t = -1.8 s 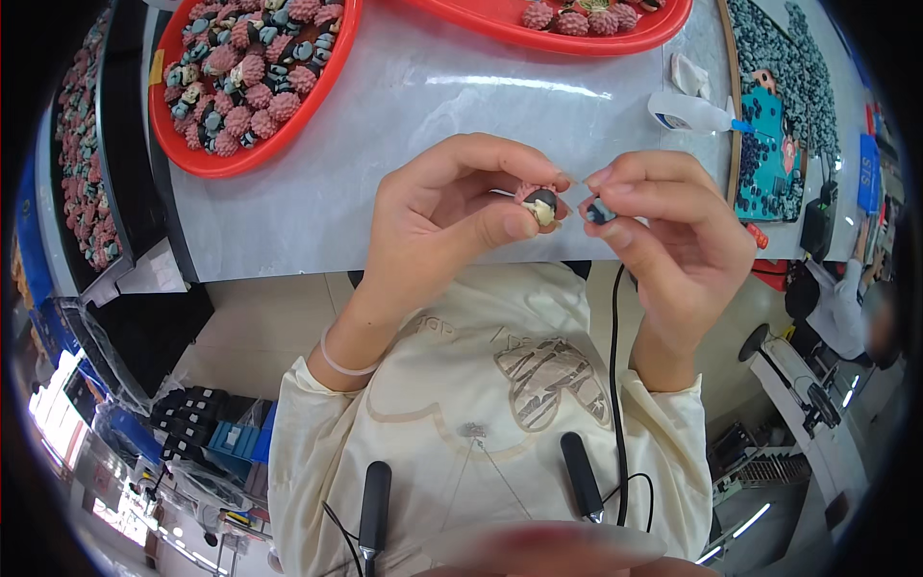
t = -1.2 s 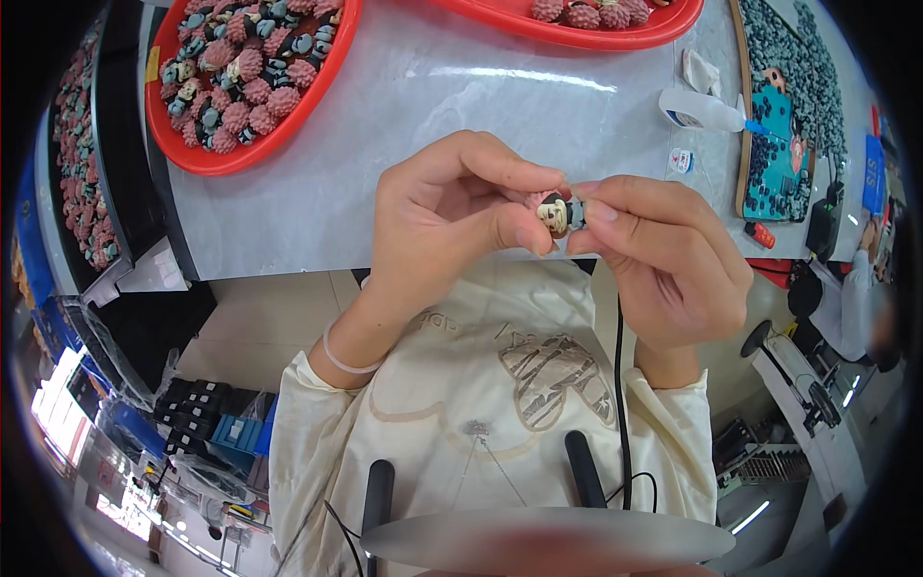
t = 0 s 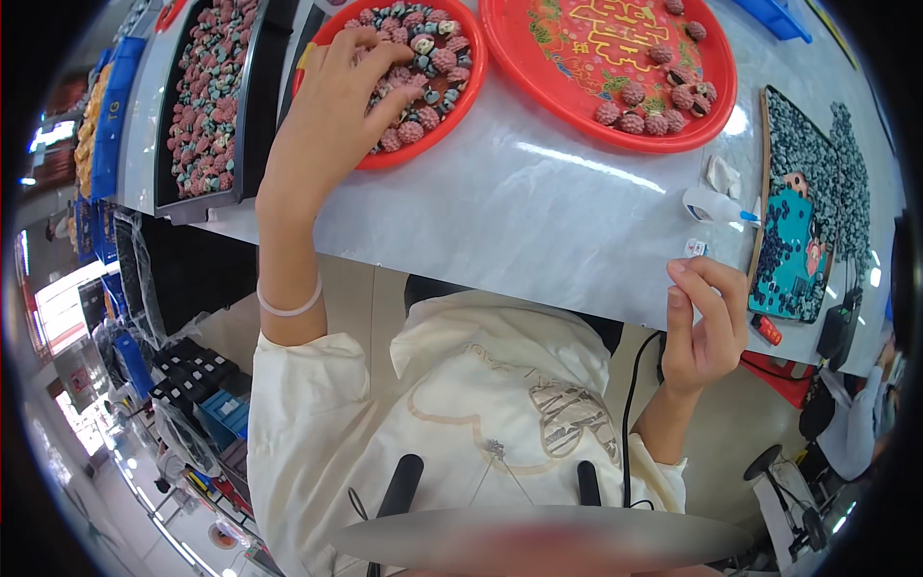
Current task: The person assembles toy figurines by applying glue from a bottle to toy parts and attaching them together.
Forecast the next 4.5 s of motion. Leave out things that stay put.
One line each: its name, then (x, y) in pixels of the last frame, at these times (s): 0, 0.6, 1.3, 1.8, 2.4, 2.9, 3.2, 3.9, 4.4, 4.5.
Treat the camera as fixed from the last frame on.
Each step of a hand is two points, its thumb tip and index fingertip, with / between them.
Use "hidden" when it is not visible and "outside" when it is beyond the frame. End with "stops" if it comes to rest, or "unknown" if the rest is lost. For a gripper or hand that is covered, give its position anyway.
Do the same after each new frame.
pink-haired figurine head: hidden hidden (571, 210) (564, 248) (581, 257) (580, 256) (578, 257) (567, 249) stops
glue bottle with blue nozzle: (712, 206) (712, 206) (716, 212) (741, 272) (684, 281) (668, 300) (669, 302) (703, 215) stops
left hand: (401, 86)/(394, 50) (629, 101)/(651, 101) (560, 235)/(564, 190) (561, 269)/(565, 227) (578, 276)/(584, 229) (580, 279)/(586, 236) (577, 280)/(583, 237) (561, 264)/(564, 230) (564, 261)/(563, 224) (562, 260)/(561, 223)
right hand: (673, 286)/(680, 267) (714, 302)/(726, 287) (710, 223)/(733, 200) (765, 304)/(759, 245) (701, 324)/(720, 256) (647, 360)/(705, 287) (647, 366)/(704, 293) (697, 234)/(721, 208) (814, 221)/(815, 211) (810, 217)/(812, 207)

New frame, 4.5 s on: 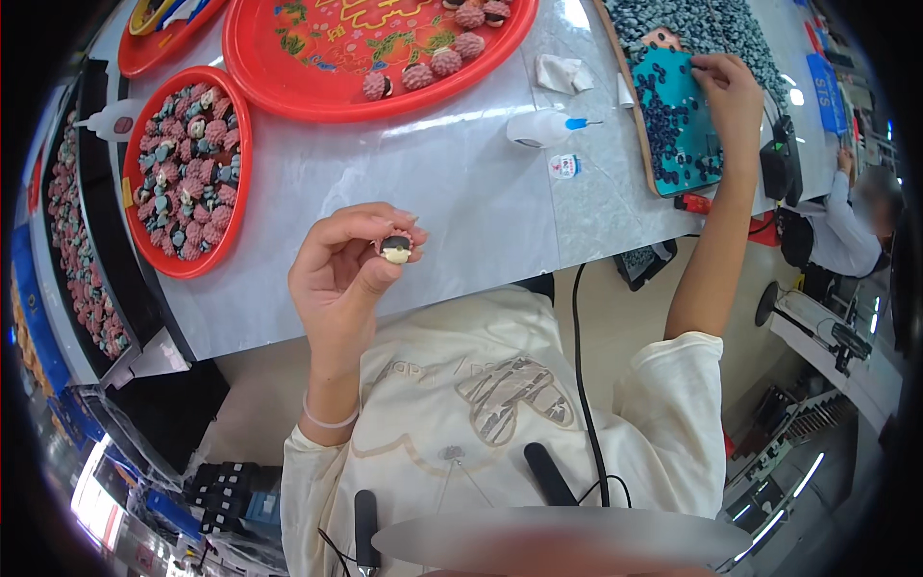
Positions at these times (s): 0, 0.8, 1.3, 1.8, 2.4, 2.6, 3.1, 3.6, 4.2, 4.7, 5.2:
pink-haired figurine head: (395, 248) (391, 245) (404, 255) (419, 258) (428, 265) (431, 266) (437, 269) (431, 278) (458, 251) (455, 274) (458, 265)
blue-gray figurine body: hidden (661, 209) (497, 235) (439, 247) (441, 260) (448, 261) (460, 264) (432, 301) (441, 272) (437, 292) (442, 284)
left hand: (395, 267)/(383, 225) (388, 264)/(378, 216) (404, 277)/(397, 223) (413, 277)/(403, 229) (427, 281)/(414, 245) (428, 282)/(416, 246) (435, 293)/(429, 248) (417, 286)/(399, 230) (457, 298)/(442, 267) (448, 297)/(440, 282) (457, 299)/(439, 273)
right hand: (699, 68)/(697, 58) (669, 230)/(663, 192) (513, 247)/(506, 208) (452, 263)/(460, 236) (451, 265)/(456, 255) (459, 263)/(461, 244) (464, 272)/(474, 252) (433, 341)/(431, 238) (460, 283)/(468, 227) (457, 266)/(458, 259) (460, 269)/(462, 248)

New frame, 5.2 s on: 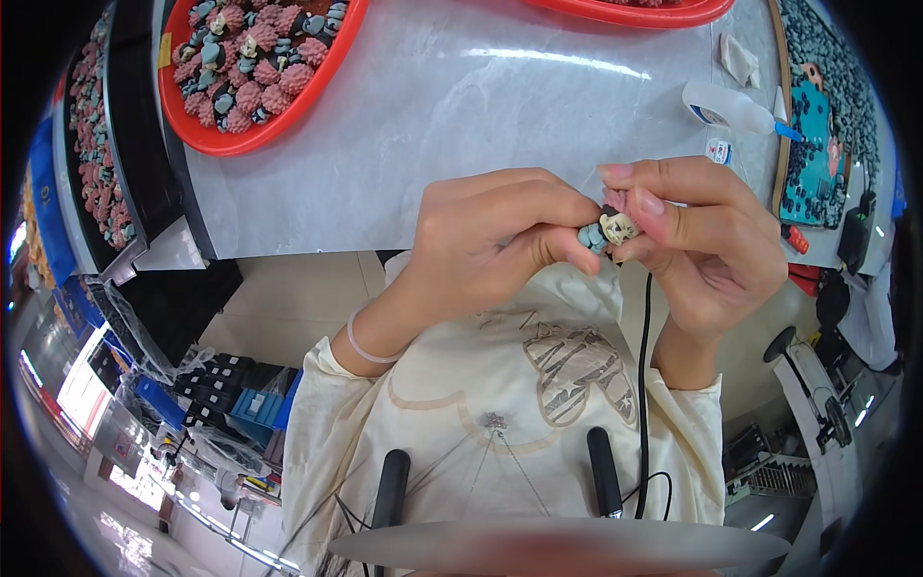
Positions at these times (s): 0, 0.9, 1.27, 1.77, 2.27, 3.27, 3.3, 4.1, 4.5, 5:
pink-haired figurine head: (619, 221) (633, 221) (633, 215) (291, 38) hidden hidden hidden hidden hidden hidden
blue-gray figurine body: (593, 237) (602, 230) (603, 234) (310, 59) hidden hidden hidden hidden hidden hidden
left hand: (598, 258)/(586, 222) (596, 249)/(576, 210) (602, 281)/(589, 192) (346, 69)/(292, 11) (239, 26)/(212, 5) unknown
right hand: (623, 228)/(643, 206) (630, 245)/(674, 229) (640, 221)/(668, 222) (666, 212)/(685, 201) (708, 197)/(720, 186) (743, 227)/(753, 226) (746, 227)/(755, 227) (757, 225)/(767, 222) (772, 222)/(779, 212) (774, 233)/(777, 222)

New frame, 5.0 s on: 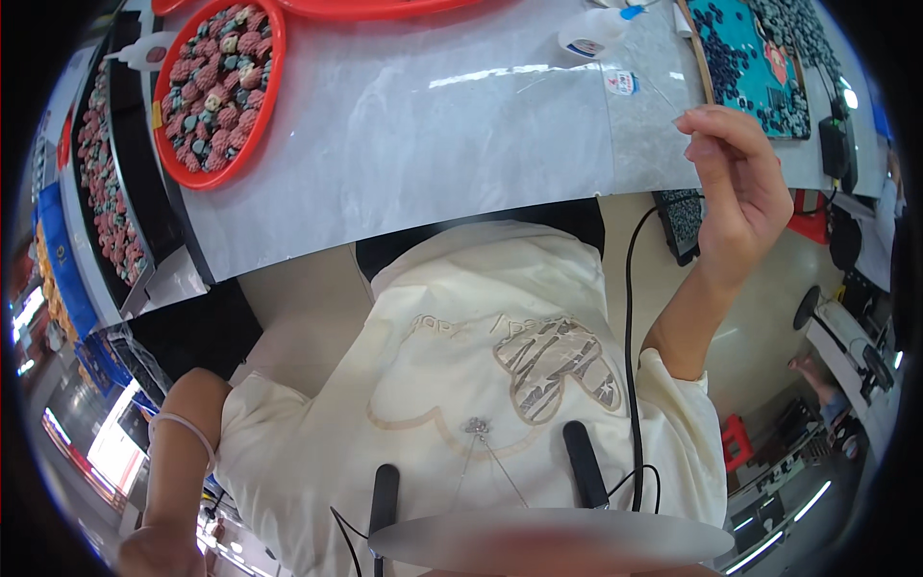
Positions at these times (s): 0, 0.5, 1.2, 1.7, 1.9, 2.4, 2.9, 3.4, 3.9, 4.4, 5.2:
glue bottle with blue nozzle: (591, 32) (591, 32) (591, 32) (591, 32) (590, 34) (685, 84) (607, 79) (587, 133) (637, 30) stops
right hand: (704, 135)/(699, 119) (682, 120)/(674, 107) (701, 127)/(696, 115) (664, 72)/(670, 51) (594, 53)/(608, 20) (689, 106)/(690, 42) (639, 110)/(635, 39) (550, 253)/(614, 93) (656, 48)/(688, 23) (796, 28)/(800, 10) (791, 36)/(784, 22)

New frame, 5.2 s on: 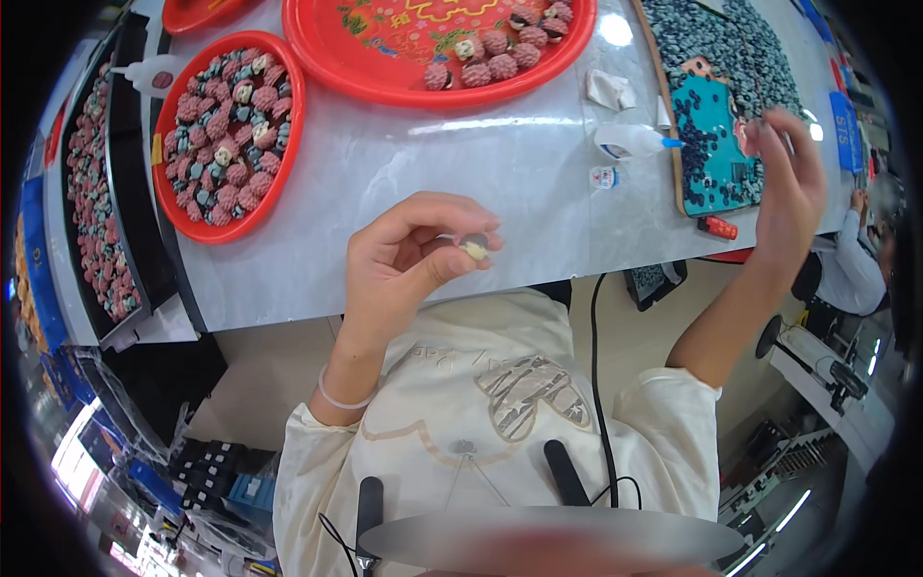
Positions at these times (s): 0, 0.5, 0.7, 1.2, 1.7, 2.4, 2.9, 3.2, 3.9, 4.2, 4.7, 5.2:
blue-gray figurine body: hidden (552, 248) (534, 250) (502, 253) (492, 235) hidden hidden hidden hidden hidden hidden hidden
pink-haired figurine head: (467, 50) (467, 50) (467, 50) (467, 50) (467, 50) (467, 50) (467, 50) (467, 50) (471, 127) (473, 166) (476, 235) (490, 242)
glue bottle with blue nozzle: (629, 141) (629, 141) (629, 141) (629, 141) (629, 141) (629, 141) (629, 141) (629, 141) (629, 141) (629, 141) (661, 208) (632, 212)
left hand: (472, 259)/(477, 223) (475, 262)/(481, 222) (472, 263)/(476, 218) (481, 272)/(475, 230) (482, 264)/(468, 213) (226, 146)/(217, 114) (247, 147)/(255, 111) (227, 147)/(229, 109) (449, 47)/(458, 31) (441, 35)/(439, 12) (472, 250)/(477, 209) (489, 270)/(487, 210)
right hand: (765, 130)/(761, 114) (560, 260)/(553, 228) (540, 263)/(537, 228) (516, 255)/(524, 244) (502, 260)/(500, 240) (575, 228)/(568, 214) (581, 231)/(575, 219) (601, 231)/(599, 219) (653, 224)/(654, 210) (650, 166)/(658, 137) (673, 233)/(656, 166) (666, 236)/(641, 160)

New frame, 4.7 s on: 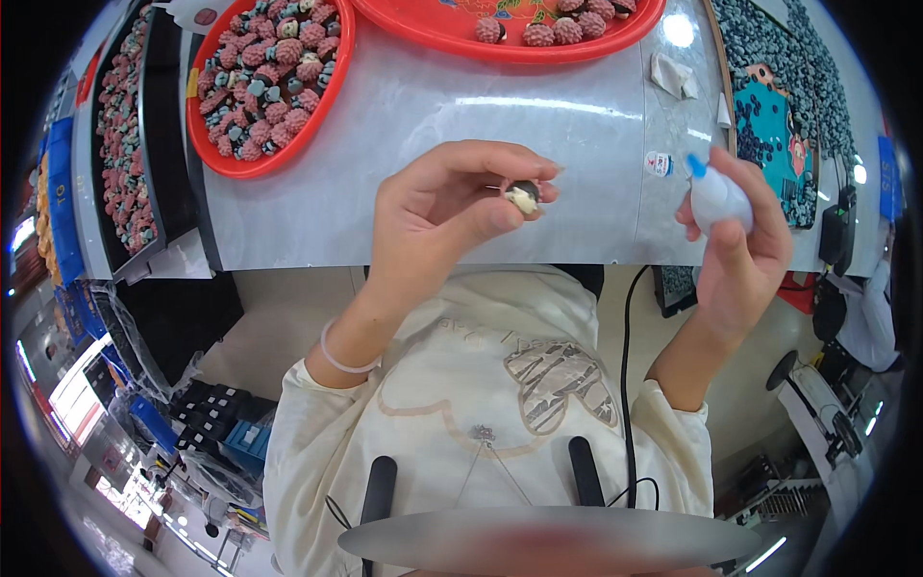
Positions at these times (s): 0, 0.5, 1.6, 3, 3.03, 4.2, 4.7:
pink-haired figurine head: (522, 198) (534, 206) (532, 206) (526, 207) (528, 207) (537, 210) (544, 212)
blue-gray figurine body: hidden hidden hidden (813, 168) (812, 175) (561, 214) (559, 211)
glue bottle with blue nozzle: (720, 202) (695, 194) (740, 226) (667, 116) stops
left hand: (517, 211)/(528, 168) (533, 234)/(538, 172) (534, 235)/(534, 174) (519, 224)/(519, 177) (521, 222)/(521, 175) (529, 228)/(530, 177) (535, 225)/(539, 181)
right hand: (729, 230)/(717, 159) (728, 227)/(704, 148) (749, 267)/(773, 199) (822, 172)/(813, 148) (822, 183)/(812, 156) (578, 223)/(592, 207) (575, 208)/(589, 207)

